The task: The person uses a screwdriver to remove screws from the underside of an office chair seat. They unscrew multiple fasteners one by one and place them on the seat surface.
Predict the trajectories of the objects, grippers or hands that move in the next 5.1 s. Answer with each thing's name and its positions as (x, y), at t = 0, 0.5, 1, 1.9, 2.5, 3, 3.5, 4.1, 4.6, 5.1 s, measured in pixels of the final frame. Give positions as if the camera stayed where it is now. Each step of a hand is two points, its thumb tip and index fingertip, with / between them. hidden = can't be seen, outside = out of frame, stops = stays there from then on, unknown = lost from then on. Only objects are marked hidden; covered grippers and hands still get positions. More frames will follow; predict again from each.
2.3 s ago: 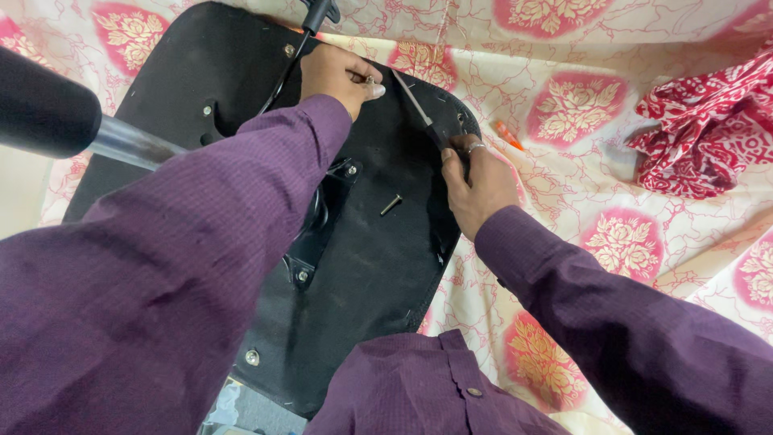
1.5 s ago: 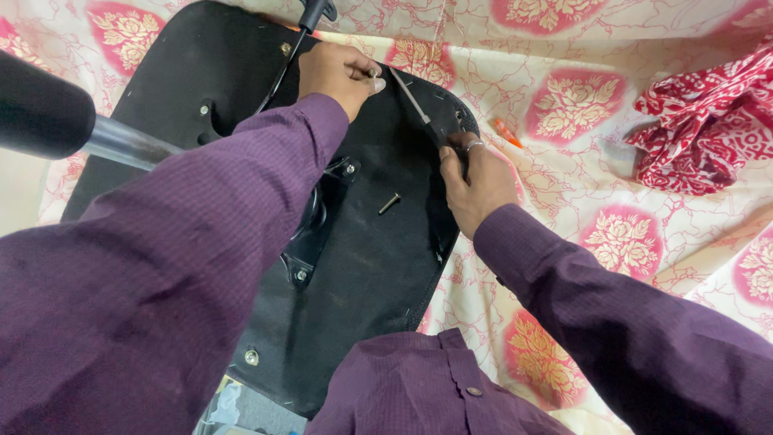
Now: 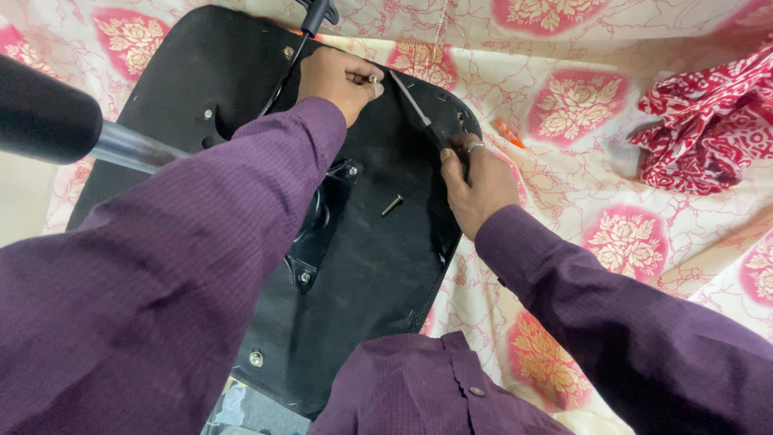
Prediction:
long silver screw: (372, 80) (375, 79) (372, 78) (374, 79) (377, 75) (367, 70) (374, 163) (318, 233) stops
left hand: (380, 88)/(379, 74) (383, 91)/(378, 77) (376, 85)/(372, 75) (382, 88)/(371, 80) (384, 87)/(381, 71) (382, 81)/(368, 75) (374, 177)/(374, 159) (377, 179)/(376, 160) (265, 50)/(239, 42) (249, 55)/(246, 46)
right hand: (447, 151)/(454, 142) (446, 151)/(452, 143) (446, 153)/(452, 143) (444, 152)/(447, 144) (441, 155)/(447, 145) (442, 154)/(444, 146) (443, 157)/(445, 149) (443, 140)/(452, 125) (383, 12)/(393, 13) (343, 11)/(348, 5)

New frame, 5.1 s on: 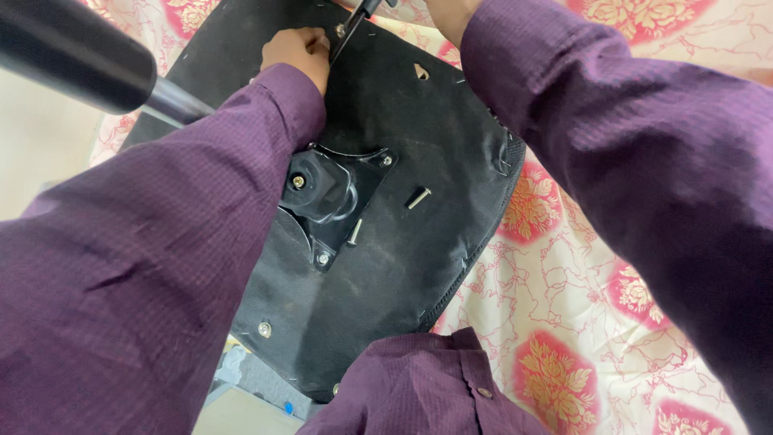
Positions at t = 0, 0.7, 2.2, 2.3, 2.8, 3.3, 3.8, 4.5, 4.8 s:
left hand: (323, 45)/(321, 35) (319, 42)/(334, 25) (323, 47)/(334, 32) (324, 45)/(333, 30) outside outside outside outside outside
right hand: (423, 13)/(429, 8) outside outside outside outside outside (436, 132)/(418, 99) (434, 132)/(424, 101) (433, 132)/(424, 102)

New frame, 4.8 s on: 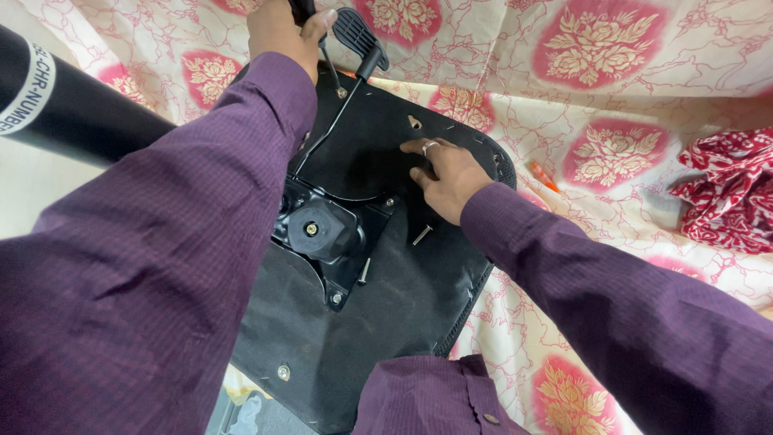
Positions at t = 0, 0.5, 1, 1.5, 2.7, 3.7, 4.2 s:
left hand: (330, 15)/(299, 12) (333, 23)/(304, 12) (330, 22)/outside (313, 0)/outside outside outside outside
right hand: (414, 173)/(404, 148) (414, 174)/(405, 147) (410, 171)/(397, 131) (408, 172)/(395, 129) (407, 177)/(400, 140) (409, 182)/(400, 149) (411, 182)/(400, 150)

